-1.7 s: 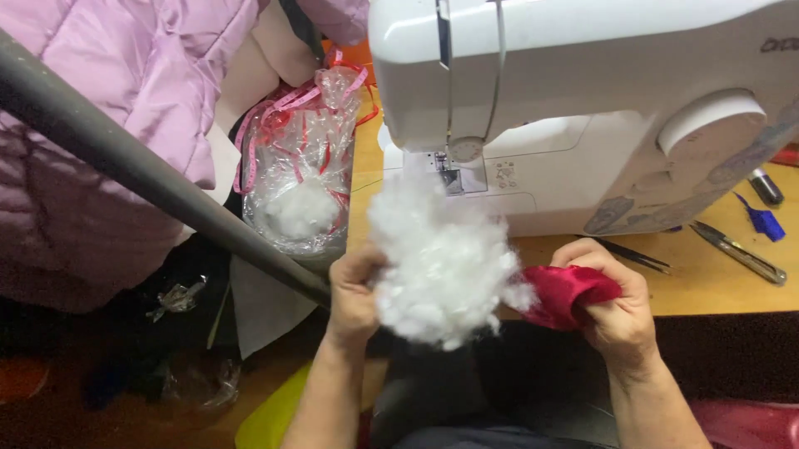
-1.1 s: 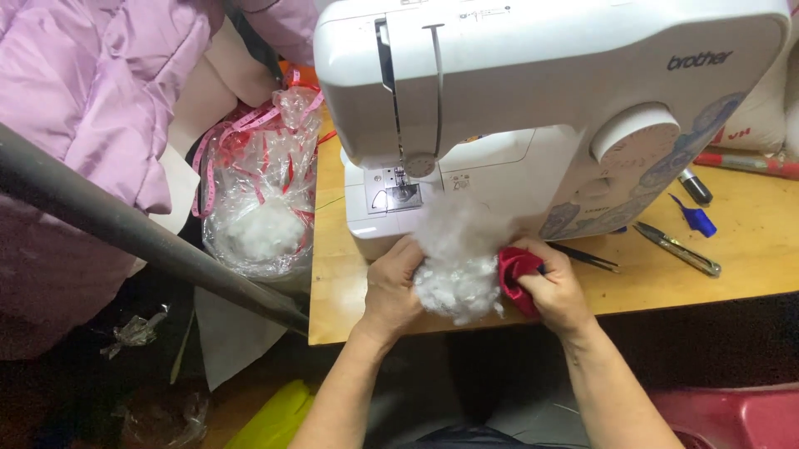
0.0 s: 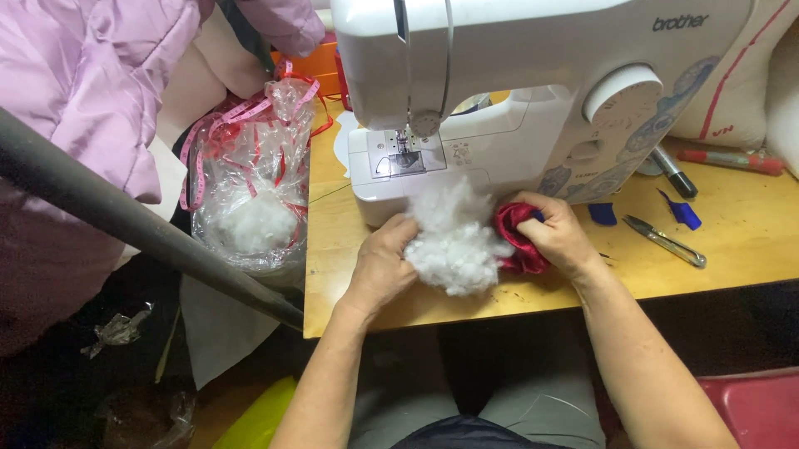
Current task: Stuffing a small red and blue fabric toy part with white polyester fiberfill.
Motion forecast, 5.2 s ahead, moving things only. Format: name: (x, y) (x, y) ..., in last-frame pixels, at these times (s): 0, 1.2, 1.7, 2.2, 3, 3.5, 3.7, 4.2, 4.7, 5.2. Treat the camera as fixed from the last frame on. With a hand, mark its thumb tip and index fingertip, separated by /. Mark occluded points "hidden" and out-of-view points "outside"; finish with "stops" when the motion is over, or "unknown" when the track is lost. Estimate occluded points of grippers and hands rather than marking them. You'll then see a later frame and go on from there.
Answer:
red and blue fabric toy part: (518, 237) (506, 249) (638, 179) (576, 198) (586, 192) (582, 195) (574, 205) (554, 210) (603, 184) (580, 170)
white fiberfill clump: (454, 243) (306, 220) (468, 264) (586, 262) (565, 248) (546, 242) (530, 241) (514, 228) (565, 227) (541, 226)
white fiberfill clump: hidden (448, 242) (460, 258) (477, 281) stops
left hand: (440, 243)/(431, 242) (311, 237)/(292, 229) (466, 313)/(437, 274) (575, 277)/(555, 240) (583, 285)/(576, 224) (559, 242)/(551, 184) (541, 231)/(537, 197) (522, 204)/(515, 195) (549, 231)/(574, 192) (534, 214)/(539, 174)
right hand: (518, 228)/(506, 225) (503, 236)/(502, 236) (645, 159)/(653, 148) (578, 215)/(559, 191) (569, 204)/(566, 195) (560, 220)/(570, 194) (565, 231)/(558, 203) (535, 222)/(536, 213) (565, 206)/(568, 199) (555, 205)/(552, 202)

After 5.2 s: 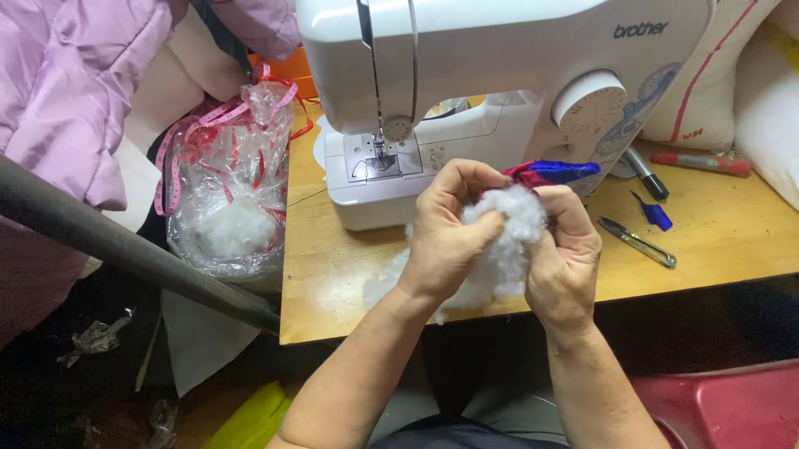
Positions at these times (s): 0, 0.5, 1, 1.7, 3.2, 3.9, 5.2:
red and blue fabric toy part: (543, 176) (542, 186) (496, 203) (524, 158) (485, 162) (505, 172) (472, 172)
white fiberfill clump: (507, 231) (517, 223) (477, 231) (503, 230) (476, 232) (471, 242) (460, 235)
left hand: (500, 219)/(503, 180) (497, 209)/(508, 204) (483, 196)/(478, 195) (494, 225)/(501, 182) (471, 203)/(468, 176) (495, 205)/(483, 174) (474, 184)/(475, 171)
right hand: (520, 210)/(516, 208) (524, 212)/(515, 191) (501, 222)/(498, 223) (513, 200)/(509, 203) (498, 211)/(486, 206) (496, 195)/(489, 184) (477, 197)/(472, 197)

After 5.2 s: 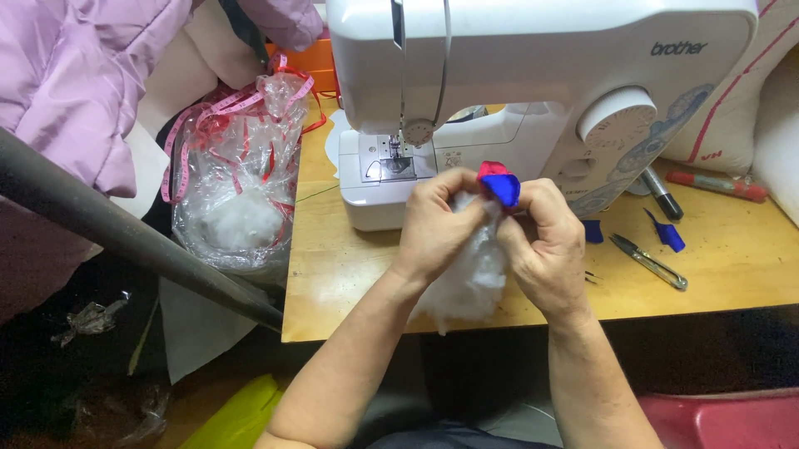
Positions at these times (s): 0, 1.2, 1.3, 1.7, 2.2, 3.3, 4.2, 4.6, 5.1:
red and blue fabric toy part: (498, 183) (543, 171) (519, 144) (519, 152) (491, 154) (480, 161) (501, 150) (466, 176) (467, 160)
white fiberfill clump: (481, 247) (488, 220) (488, 213) (505, 211) (498, 216) (475, 229) (487, 222) (471, 229) (470, 221)
left hand: (499, 196)/(502, 183) (494, 209)/(489, 187) (486, 199)/(478, 178) (494, 204)/(503, 199) (496, 199)/(480, 169) (476, 193)/(477, 166) (489, 209)/(485, 171) (475, 185)/(458, 164) (491, 195)/(479, 165)
right hand: (501, 209)/(496, 209) (501, 202)/(489, 194) (508, 207)/(493, 200) (517, 203)/(502, 183) (508, 204)/(498, 188) (489, 206)/(491, 208) (502, 207)/(493, 199) (482, 209)/(482, 206) (489, 191)/(491, 195)

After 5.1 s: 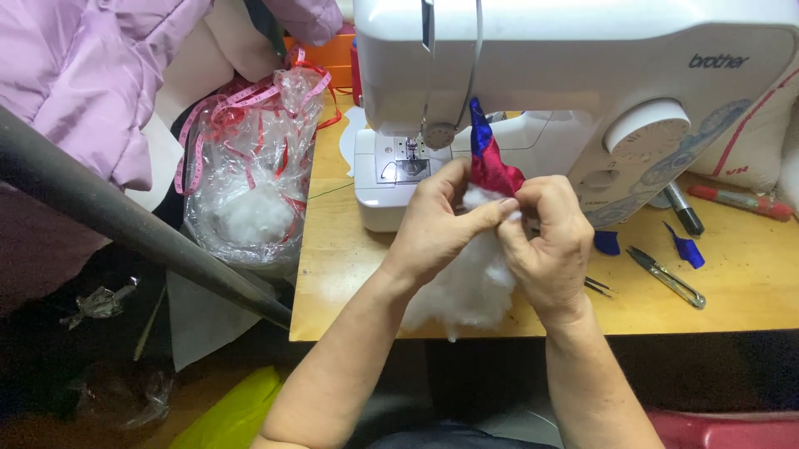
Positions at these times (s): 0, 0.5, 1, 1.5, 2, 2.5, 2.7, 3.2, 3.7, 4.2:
red and blue fabric toy part: (492, 168) (493, 169) (493, 172) (513, 150) (516, 147) (531, 150) (522, 148) (501, 167) (525, 147) (507, 160)
white fiberfill clump: (492, 231) (484, 238) (499, 227) (506, 217) (516, 214) (515, 209) (513, 211) (493, 230) (508, 211) (497, 232)
left hand: (515, 206)/(504, 173) (483, 196)/(465, 180) (516, 247)/(507, 194) (508, 218)/(495, 167) (516, 210)/(501, 184) (514, 200)/(509, 189) (515, 218)/(523, 204) (493, 203)/(497, 203) (499, 203)/(490, 163) (517, 189)/(494, 181)
right hand: (512, 201)/(514, 205) (508, 205)/(511, 210) (518, 201)/(513, 201) (520, 195)/(522, 193) (516, 203)/(519, 199) (521, 202)/(513, 206) (528, 198)/(526, 202) (517, 211)/(514, 215) (531, 201)/(529, 203) (516, 209)/(510, 210)

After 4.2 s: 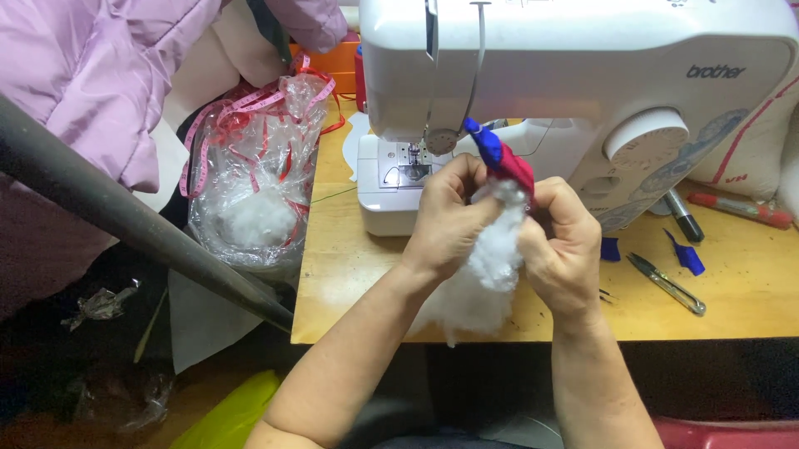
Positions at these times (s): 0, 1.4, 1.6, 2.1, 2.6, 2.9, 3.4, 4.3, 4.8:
red and blue fabric toy part: (508, 166) (489, 169) (509, 160) (495, 187) (502, 171) (495, 191) (523, 154) (492, 195) (493, 183)
white fiberfill clump: (498, 237) (493, 229) (495, 228) (495, 248) (513, 220) (501, 230) (525, 204) (504, 239) (508, 217)
left hand: (518, 195)/(495, 187) (486, 197)/(489, 176) (501, 186)/(494, 158) (506, 195)/(493, 177) (515, 215)/(510, 172) (511, 200)/(492, 193) (539, 235)/(504, 173) (514, 235)/(517, 227) (514, 209)/(495, 178)
right hand: (517, 214)/(511, 215) (511, 216)/(506, 219) (522, 209)/(516, 211) (516, 218)/(508, 218) (525, 208)/(517, 208) (519, 215)/(511, 219) (548, 204)/(537, 201) (516, 217)/(513, 221) (521, 216)/(517, 217)

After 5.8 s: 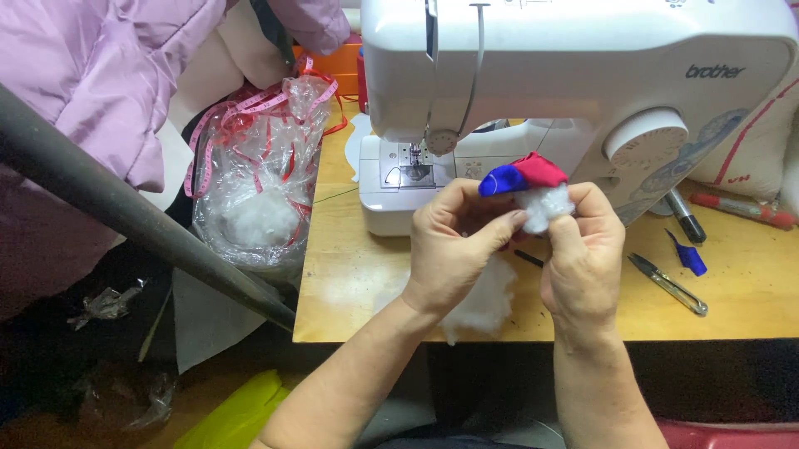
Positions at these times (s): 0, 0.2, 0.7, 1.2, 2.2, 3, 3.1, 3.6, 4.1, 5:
red and blue fabric toy part: (529, 175) (526, 177) (530, 185) (531, 177) (521, 224) (560, 253) (552, 254) (528, 246) (534, 250) (532, 243)
white fiberfill clump: (543, 207) (547, 217) (528, 238) (535, 235) hidden hidden hidden hidden hidden hidden
left hand: (524, 215)/(509, 194) (521, 219)/(536, 197) (517, 219)/(531, 226) (528, 226)/(533, 219) (519, 240)/(496, 223) (536, 263)/(558, 236) (530, 264)/(541, 243) (506, 248)/(513, 217) (515, 270)/(533, 219) (511, 262)/(507, 196)
right hand: (549, 209)/(546, 203) (545, 220)/(538, 215) (536, 228)/(533, 228) (543, 222)/(539, 227) (527, 261)/(534, 258) (592, 237)/(549, 194) (601, 236)/(540, 194) (572, 219)/(529, 200) (556, 226)/(544, 200) (565, 224)/(551, 196)

